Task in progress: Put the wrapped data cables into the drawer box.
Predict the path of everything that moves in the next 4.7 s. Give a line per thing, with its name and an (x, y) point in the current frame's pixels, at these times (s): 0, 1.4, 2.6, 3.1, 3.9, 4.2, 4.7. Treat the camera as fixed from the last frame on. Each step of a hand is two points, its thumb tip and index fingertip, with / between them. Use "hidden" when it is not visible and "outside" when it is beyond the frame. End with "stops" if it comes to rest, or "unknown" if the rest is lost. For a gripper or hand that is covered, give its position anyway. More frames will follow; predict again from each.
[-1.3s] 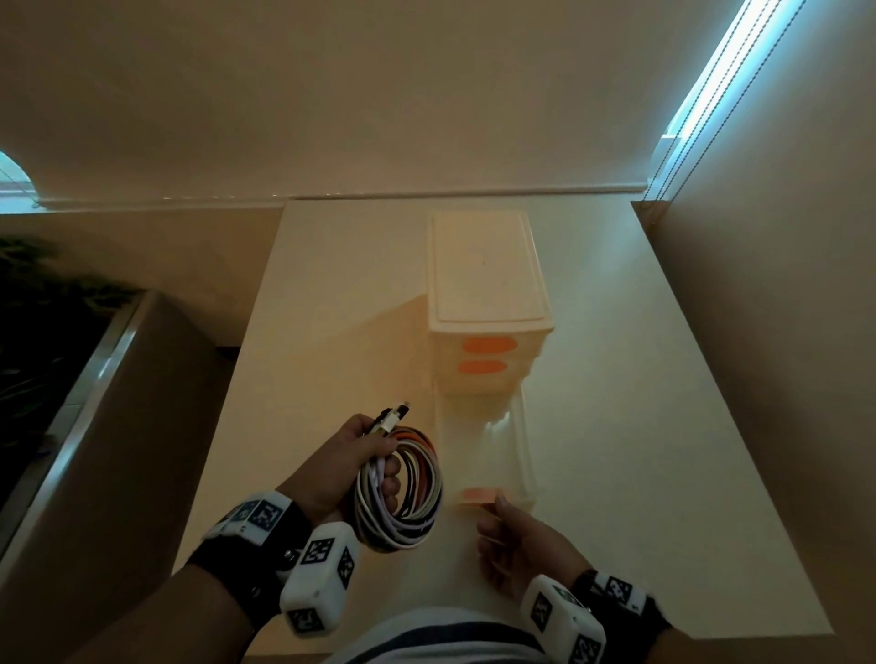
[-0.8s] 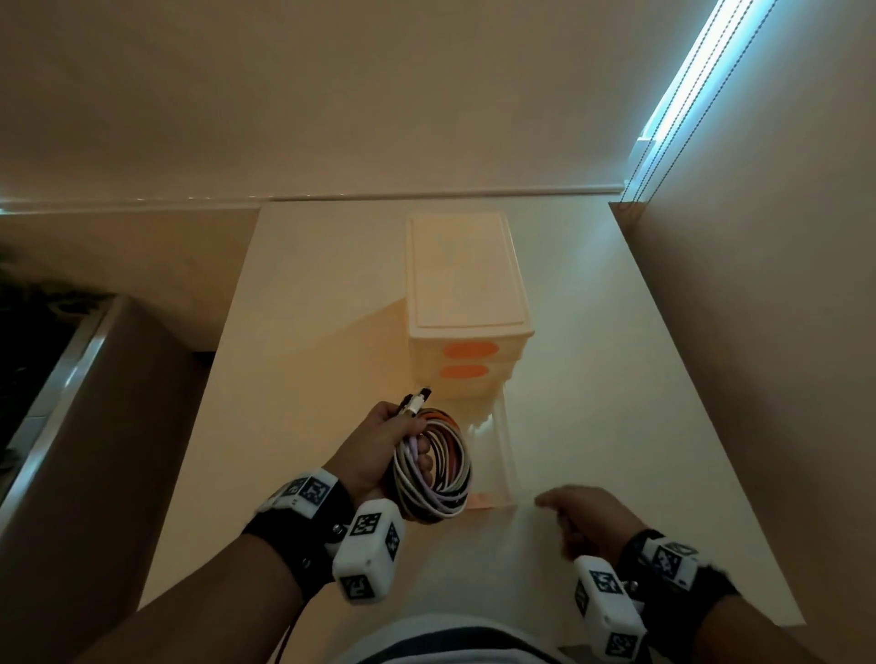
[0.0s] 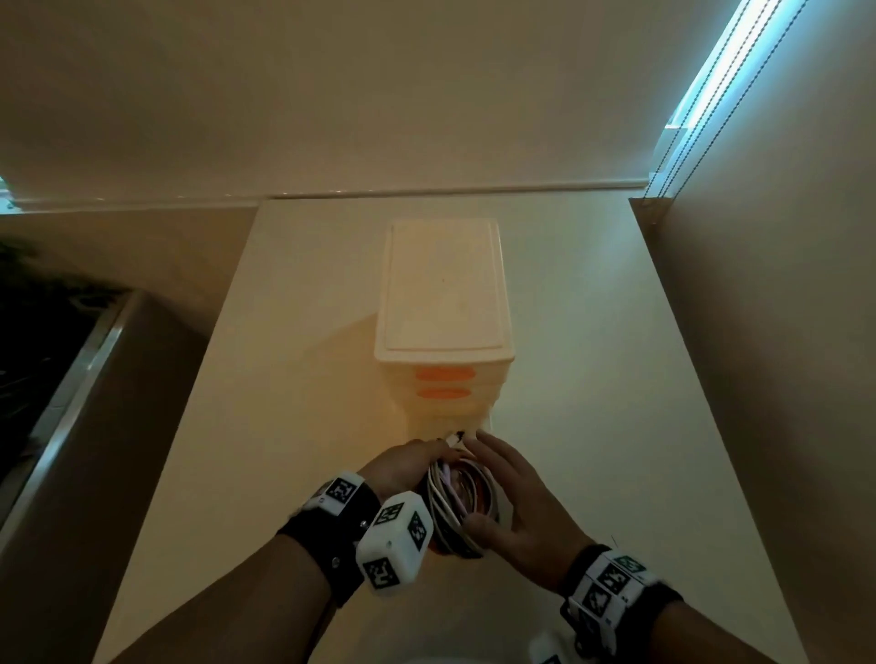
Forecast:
coiled bundle of data cables: (460, 501) (451, 457) (432, 459) stops
left hand: (462, 454)/(459, 474) (441, 400)/(431, 413) (411, 444)/(410, 467) (405, 464)/(408, 419) (423, 477)/(424, 435) (436, 507)/(420, 432) (387, 499)/(402, 468)
right hand: (463, 515)/(468, 434) (433, 492)/(448, 422) (430, 499)/(437, 443) (425, 507)/(428, 445) (421, 509)/(424, 432) (460, 539)/(446, 469) (458, 534)/(444, 475)

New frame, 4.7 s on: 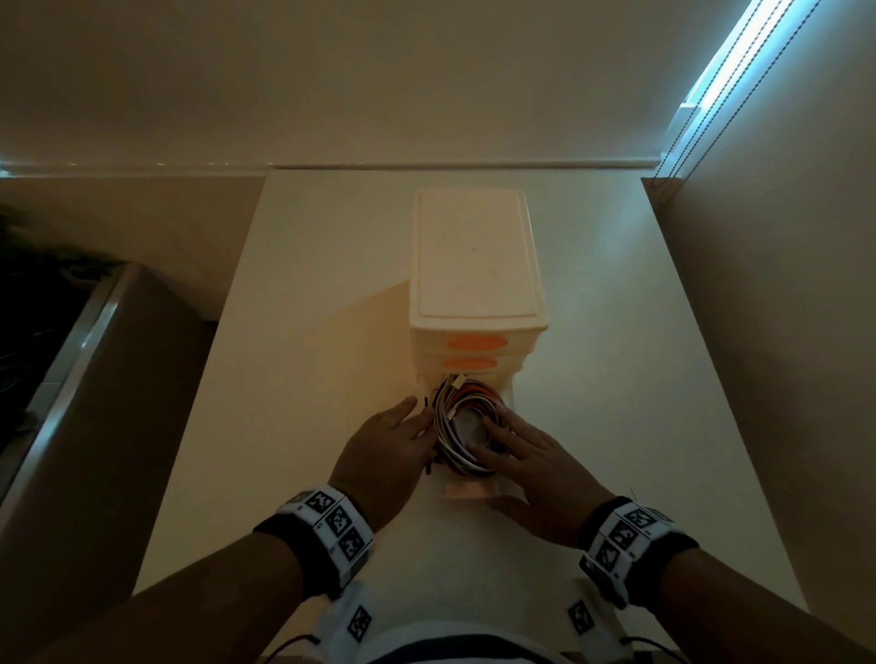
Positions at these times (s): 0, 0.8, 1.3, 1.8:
coiled bundle of data cables: (467, 426) (470, 395) (470, 395) hidden
translucent plastic drawer with orange handle: (471, 449) (471, 421) (470, 402) (466, 378)
left hand: (413, 467)/(427, 438) (442, 461)/(431, 392) (449, 429)/(394, 350) (445, 384)/(385, 317)
right hand: (487, 499)/(470, 444) (488, 457)/(508, 403) (484, 425)/(539, 349) (482, 381)/(538, 322)

